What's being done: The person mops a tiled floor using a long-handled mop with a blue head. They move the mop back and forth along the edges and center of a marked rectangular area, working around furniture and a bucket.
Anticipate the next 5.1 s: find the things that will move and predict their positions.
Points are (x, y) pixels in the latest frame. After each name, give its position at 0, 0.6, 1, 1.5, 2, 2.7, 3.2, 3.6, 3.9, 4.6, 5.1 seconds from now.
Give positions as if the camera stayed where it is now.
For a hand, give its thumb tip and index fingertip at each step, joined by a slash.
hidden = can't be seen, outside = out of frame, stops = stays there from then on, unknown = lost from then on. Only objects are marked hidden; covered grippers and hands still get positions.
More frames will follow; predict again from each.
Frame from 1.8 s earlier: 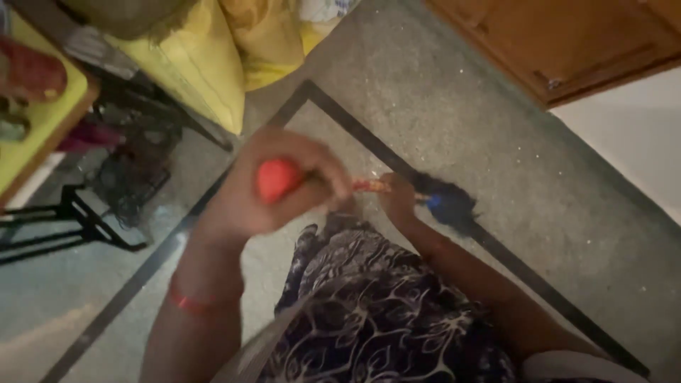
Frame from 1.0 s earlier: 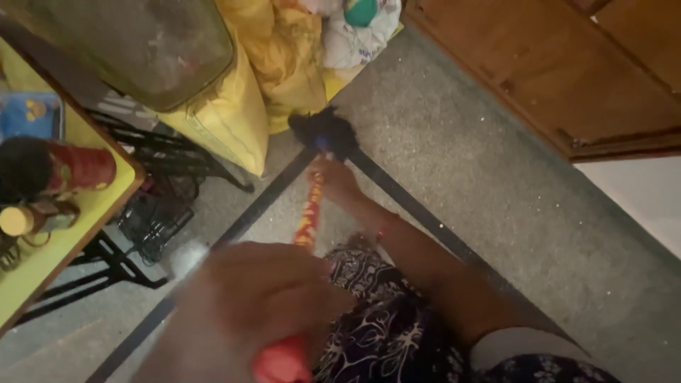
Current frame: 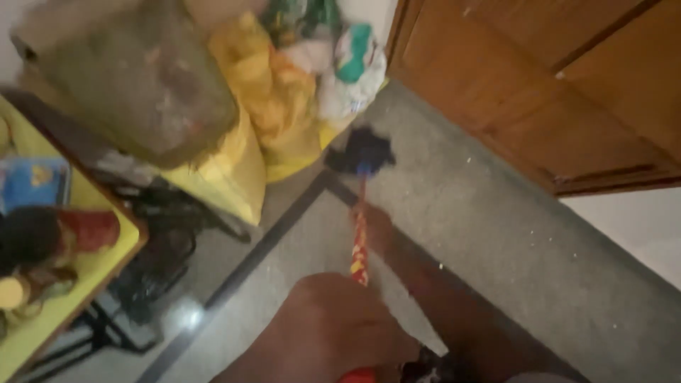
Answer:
blue-headed mop with red floral handle: (361, 223) (389, 164) (421, 179) (497, 245) (441, 228) (377, 238) (468, 286) (423, 290) (316, 299) (234, 346) (255, 311)
left hand: (391, 372)/(397, 352) (407, 275)/(415, 266) (425, 301)/(425, 294) (478, 345)/(488, 343) (444, 342)/(460, 341) (368, 353)/(384, 356) (469, 310)/(476, 318) outside outside outside outside
right hand: (359, 213)/(354, 221) (382, 149)/(382, 149) (408, 178)/(410, 181) (476, 233)/(479, 233) (426, 211)/(425, 215) (365, 222)/(366, 222) (441, 279)/(457, 281) (416, 264)/(419, 261) (331, 256)/(331, 257) (261, 303)/(262, 294) (260, 269)/(265, 266)

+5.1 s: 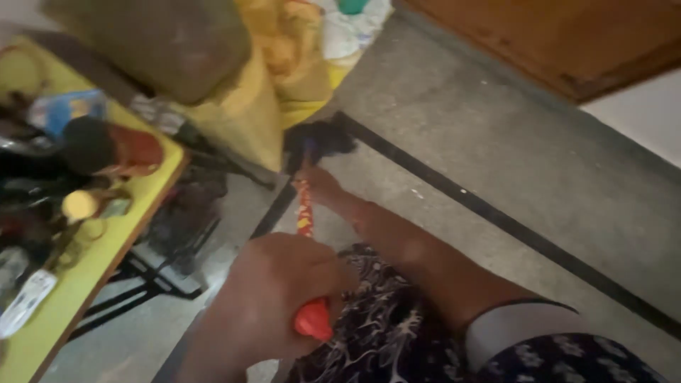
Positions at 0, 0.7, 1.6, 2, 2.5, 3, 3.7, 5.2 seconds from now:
blue-headed mop with red floral handle: (304, 196) (435, 214) (346, 240) (380, 265) (617, 356) (620, 351) (542, 309) (586, 203)
left hand: (325, 312)/(341, 289) (395, 220)/(407, 225) (271, 355)/(278, 345) (272, 321)/(290, 320) outside outside outside outside/(476, 363)
right hand: (295, 187)/(300, 185) (420, 222)/(426, 221) (337, 218)/(342, 214) (375, 246)/(377, 243) (565, 323)/(570, 322) (548, 294)/(549, 297) (478, 271)/(477, 264) (589, 166)/(596, 176)

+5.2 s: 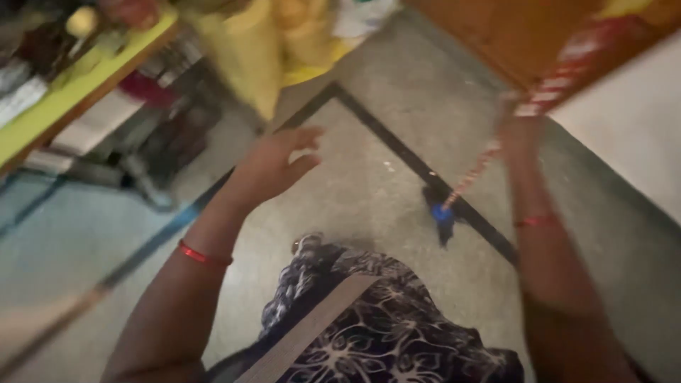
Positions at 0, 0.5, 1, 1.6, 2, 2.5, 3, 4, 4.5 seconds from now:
blue-headed mop with red floral handle: (500, 144) hidden hidden (14, 350) (142, 292) (258, 194) (240, 144) (241, 151) (187, 204)
left hand: (318, 160)/(319, 128) (135, 304)/(129, 288) outside outside outside (187, 258)/(161, 259) (223, 201)/(195, 206) (222, 205)/(207, 216) (124, 265)/(96, 280)

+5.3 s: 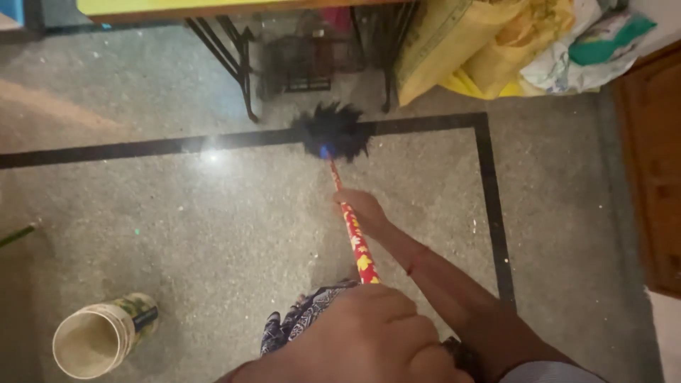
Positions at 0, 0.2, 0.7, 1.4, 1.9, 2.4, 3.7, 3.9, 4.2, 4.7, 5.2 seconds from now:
blue-headed mop with red floral handle: (348, 215) (349, 188) (341, 215) (346, 180) (357, 155) (324, 185) (374, 237) (451, 261) (527, 254) (454, 306) (312, 372)
left hand: (436, 380)/(432, 372) (411, 349)/(403, 341) (363, 378)/(349, 362) (357, 333)/(354, 323) (352, 268)/(353, 269) (295, 301)/(272, 298) (427, 317)/(391, 308) (555, 372)/(525, 347) (587, 380)/(576, 359) outside/(453, 375) outside
right hand: (336, 209)/(336, 203) (335, 177)/(335, 172) (337, 196)/(340, 201) (343, 169)/(347, 175) (360, 134)/(361, 133) (329, 179)/(332, 181) (369, 216)/(376, 214) (421, 216)/(423, 206) (502, 258)/(490, 233) (446, 274)/(450, 283) (325, 304)/(329, 302)

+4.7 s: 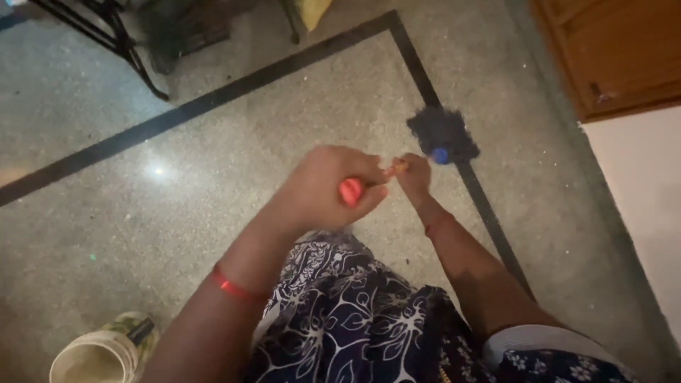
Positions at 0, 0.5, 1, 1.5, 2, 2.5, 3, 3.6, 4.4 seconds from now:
blue-headed mop with red floral handle: (396, 168) (274, 265) (251, 308) (383, 271) (263, 347) (310, 380) (498, 345) (476, 382) outside
left hand: (382, 196)/(379, 187) outside outside (359, 375)/(348, 362) outside outside outside outside outside
right hand: (394, 160)/(401, 167) (287, 224)/(290, 222) (278, 253)/(278, 248) (383, 233)/(384, 233) (276, 281)/(281, 278) (313, 308)/(316, 303) (470, 287)/(467, 283) (443, 316)/(445, 316) (347, 375)/(344, 359)

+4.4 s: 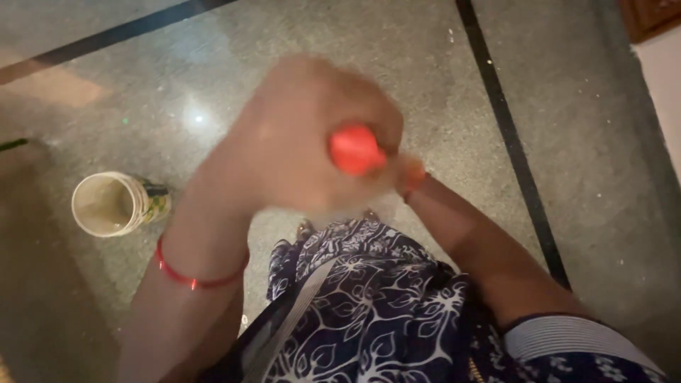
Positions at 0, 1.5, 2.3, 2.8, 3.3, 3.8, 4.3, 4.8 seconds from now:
blue-headed mop with red floral handle: (362, 151) (406, 149) (526, 178) (515, 220) (397, 235) (300, 307) (432, 319) (468, 355)
left hand: (391, 168)/(371, 162) (416, 115)/(432, 111) (536, 209)/(549, 216) (530, 226)/(544, 232) (385, 358)/(375, 349) outside outside outside
right hand: (328, 151)/(328, 138) (394, 161)/(399, 163) (500, 174)/(505, 173) (488, 219)/(491, 221) (394, 209)/(396, 208) (311, 257)/(317, 253) (420, 279)/(421, 268) (446, 311)/(460, 292)

